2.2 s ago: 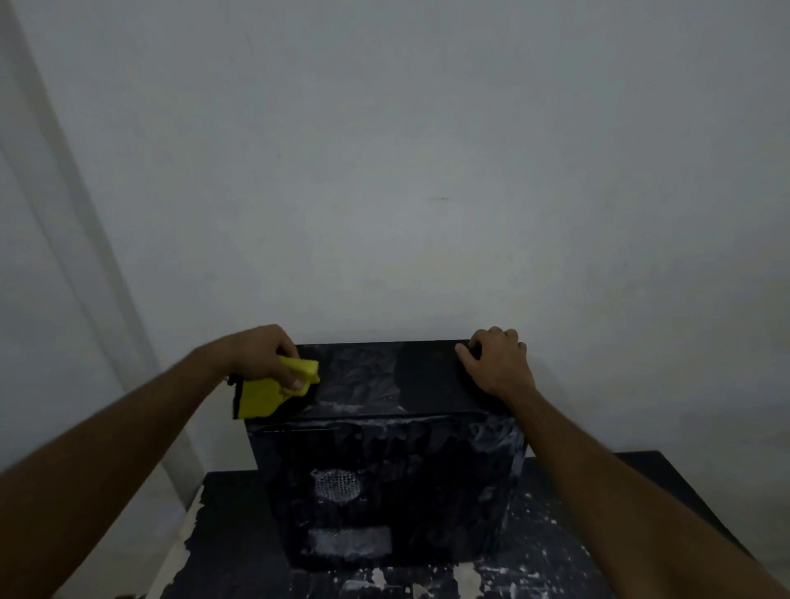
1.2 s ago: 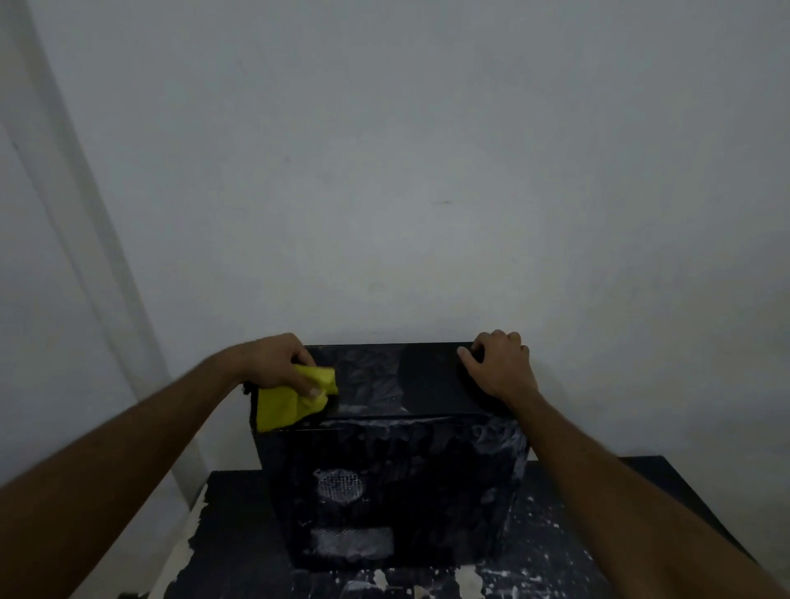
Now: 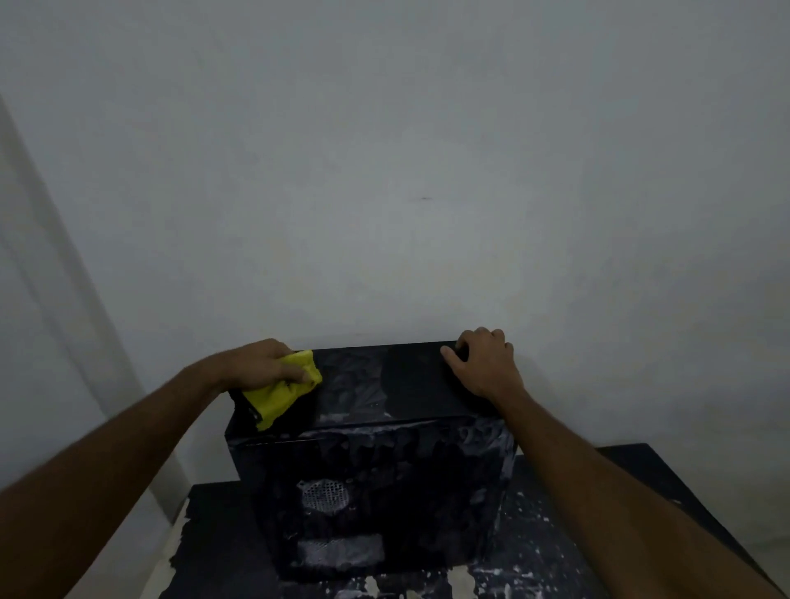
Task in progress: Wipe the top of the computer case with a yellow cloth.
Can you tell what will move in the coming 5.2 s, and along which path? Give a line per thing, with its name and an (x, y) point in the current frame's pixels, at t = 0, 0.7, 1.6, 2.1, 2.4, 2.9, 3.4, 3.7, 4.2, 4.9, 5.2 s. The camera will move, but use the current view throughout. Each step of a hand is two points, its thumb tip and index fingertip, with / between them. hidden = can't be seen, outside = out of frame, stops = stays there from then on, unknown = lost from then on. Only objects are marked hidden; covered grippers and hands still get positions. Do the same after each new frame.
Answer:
yellow cloth: (281, 388) (291, 362) (296, 385) (302, 396) (292, 422) (310, 396) (314, 375) (320, 360) (342, 365) (373, 349) (365, 347)
left hand: (310, 378)/(295, 380) (304, 360)/(292, 352) (308, 399)/(309, 386) (329, 396)/(321, 387) (316, 430)/(321, 416) (332, 399)/(321, 390) (335, 378)/(318, 371) (337, 361)/(317, 354) (359, 369)/(349, 363) (387, 359)/(381, 350) (380, 354)/(377, 343)

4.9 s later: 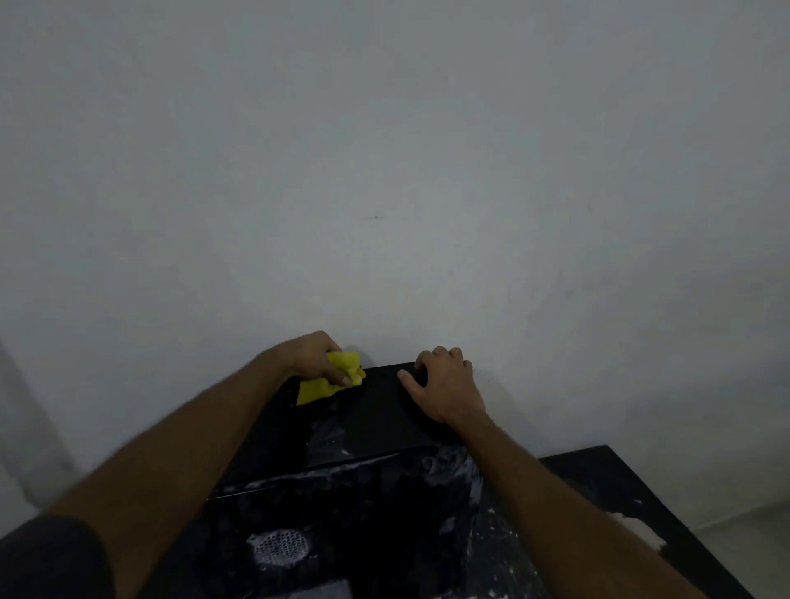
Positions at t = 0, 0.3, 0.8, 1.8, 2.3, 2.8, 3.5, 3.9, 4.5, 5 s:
yellow cloth: (330, 378) (321, 375) (318, 366) (363, 351) (363, 360) (367, 393) (325, 402) (330, 406) (360, 413) (310, 416)
left hand: (346, 387)/(338, 378) (337, 383)/(334, 370) (322, 342)/(327, 340) (355, 355)/(347, 332) (354, 363)/(356, 344) (228, 390)/(228, 390) (225, 391)/(225, 392) stops
right hand: (402, 370)/(420, 373) (403, 369)/(420, 373) (364, 355)/(370, 351) (352, 363)/(358, 339) (357, 342)/(350, 337) (355, 388)/(358, 378) (316, 407)/(314, 392) (317, 410)/(312, 393) (348, 420)/(340, 403) (303, 426)/(299, 410)

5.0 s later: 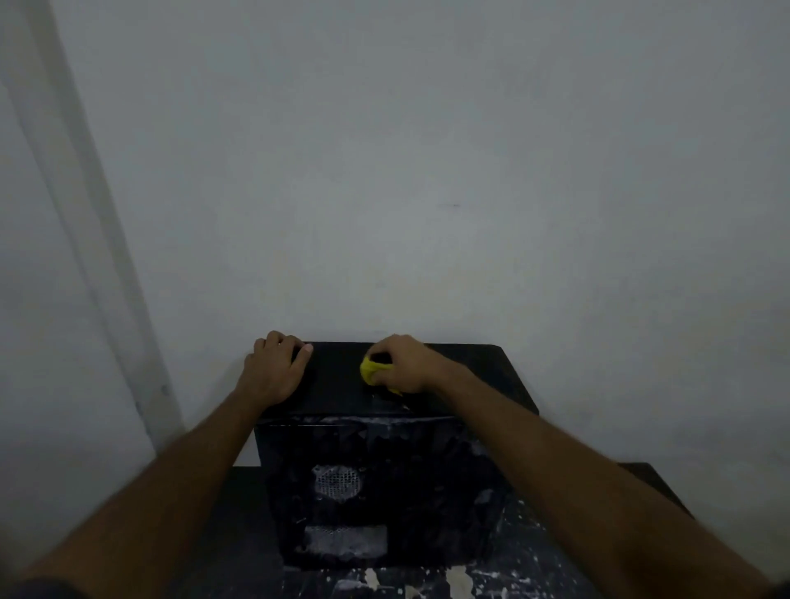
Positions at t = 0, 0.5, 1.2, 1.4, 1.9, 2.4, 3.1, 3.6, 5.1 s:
yellow cloth: (377, 373) (395, 397) (427, 401) (402, 401) (416, 395) (472, 355) (341, 370) (442, 359) (404, 392)
left hand: (306, 346)/(300, 349) (307, 347)/(299, 350) (307, 349)/(299, 351) (307, 347)/(299, 347) (304, 348)/(295, 344) (303, 340)/(300, 348) (285, 328)/(286, 322) (269, 328)/(278, 337) (305, 324)/(321, 349)
right hand: (371, 380)/(367, 367) (395, 403)/(377, 393) (428, 402)/(414, 405) (402, 404)/(388, 404) (423, 398)/(409, 405) (469, 355)/(475, 352) (344, 371)/(337, 357) (441, 367)/(446, 347) (400, 395)/(398, 392)

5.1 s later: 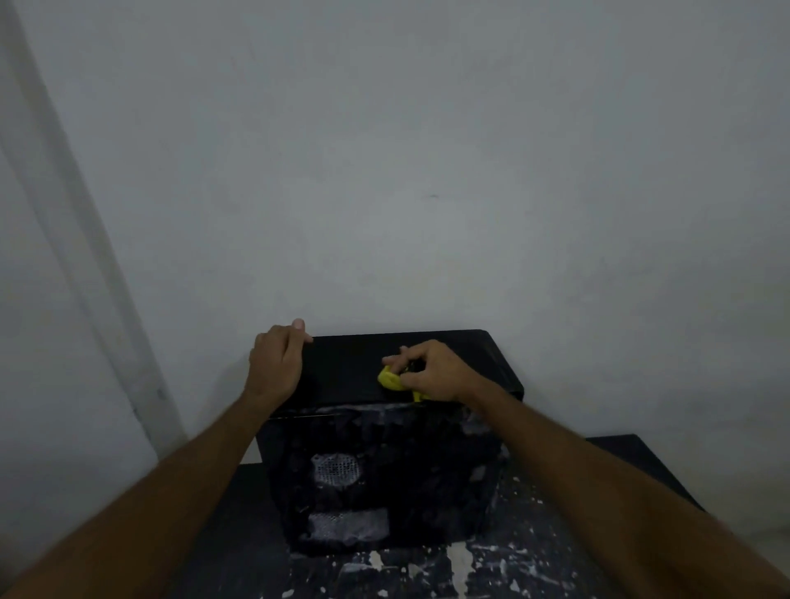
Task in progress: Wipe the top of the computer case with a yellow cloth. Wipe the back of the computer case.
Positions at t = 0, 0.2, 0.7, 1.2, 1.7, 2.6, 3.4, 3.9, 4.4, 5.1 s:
yellow cloth: (395, 379) (451, 355) (436, 331) (489, 364) (452, 367) (392, 399) (411, 505) (439, 522) (522, 467) (536, 413)
left hand: (295, 320)/(312, 343) (301, 322)/(316, 346) (309, 324)/(322, 349) (366, 327)/(374, 356) (445, 365)/(438, 358) (381, 416)/(388, 372) (394, 500)/(401, 480) (427, 522)/(439, 511) (409, 484)/(411, 459) (282, 434)/(276, 401)
right hand: (391, 382)/(389, 380) (451, 356)/(447, 349) (439, 336)/(440, 333) (493, 375)/(491, 359) (459, 355)/(451, 347) (397, 394)/(400, 373) (394, 509)/(412, 486) (441, 505)/(426, 494) (520, 451)/(526, 448) (523, 412)/(529, 405)

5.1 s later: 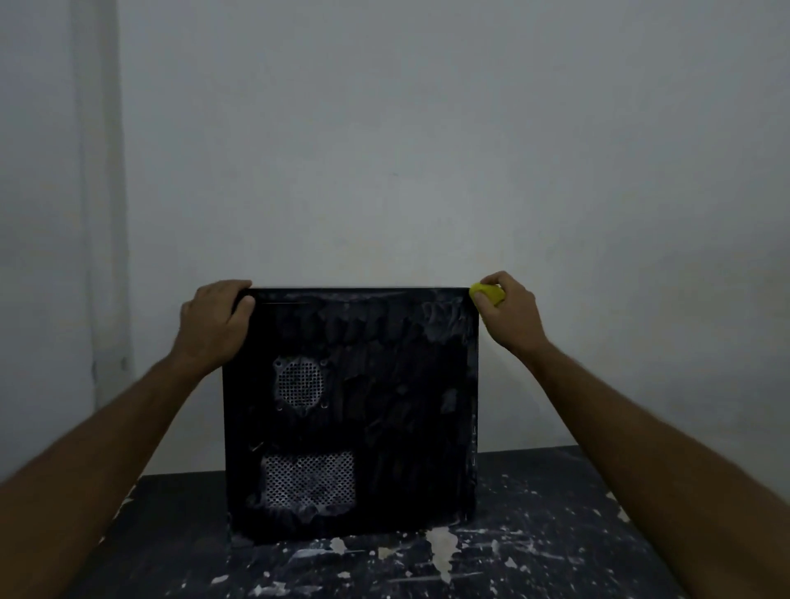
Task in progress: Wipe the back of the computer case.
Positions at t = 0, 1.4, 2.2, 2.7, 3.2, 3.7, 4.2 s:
yellow cloth: (488, 294) (466, 291) (438, 306) (434, 302) (427, 297) stops
left hand: (249, 298)/(247, 293) (241, 314)/(242, 292) (237, 313)/(243, 292) stops
right hand: (476, 292)/(481, 290) (458, 299)/(463, 290) (428, 312)/(433, 300) (423, 313)/(427, 301) (416, 305)/(423, 293) (412, 301)/(417, 290) (411, 307)/(416, 295)

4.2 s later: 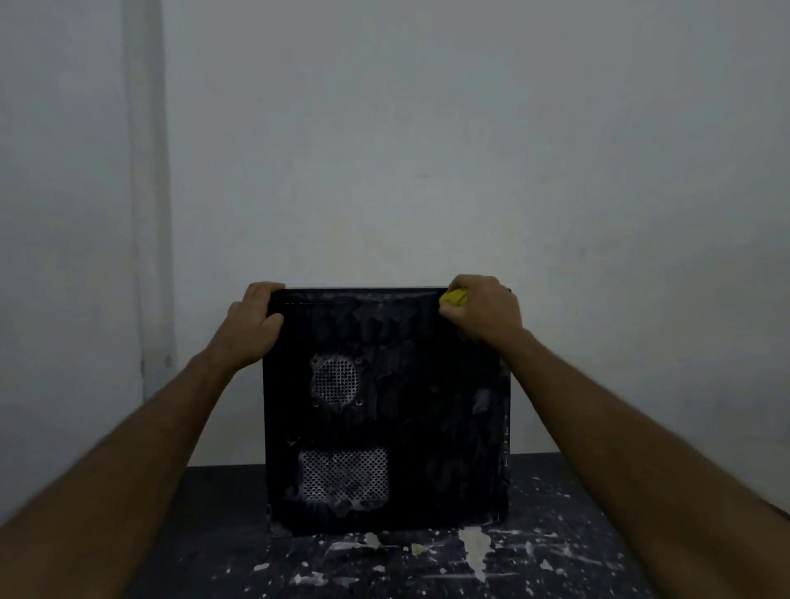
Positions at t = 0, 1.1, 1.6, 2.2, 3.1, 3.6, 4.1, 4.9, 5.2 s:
yellow cloth: (454, 298) (408, 302) (402, 307) (410, 305) (403, 336) (402, 343) (404, 351) (405, 360) (402, 360)
left hand: (277, 317)/(281, 293) (274, 321)/(280, 294) (269, 334)/(281, 294) stops
right hand: (444, 307)/(448, 295) (399, 307)/(406, 295) (394, 312)/(399, 299) (401, 315)/(407, 302) (394, 340)/(399, 325) (394, 344)/(399, 329) (397, 356)/(400, 337) (397, 367)/(406, 352) (393, 370)/(403, 354)

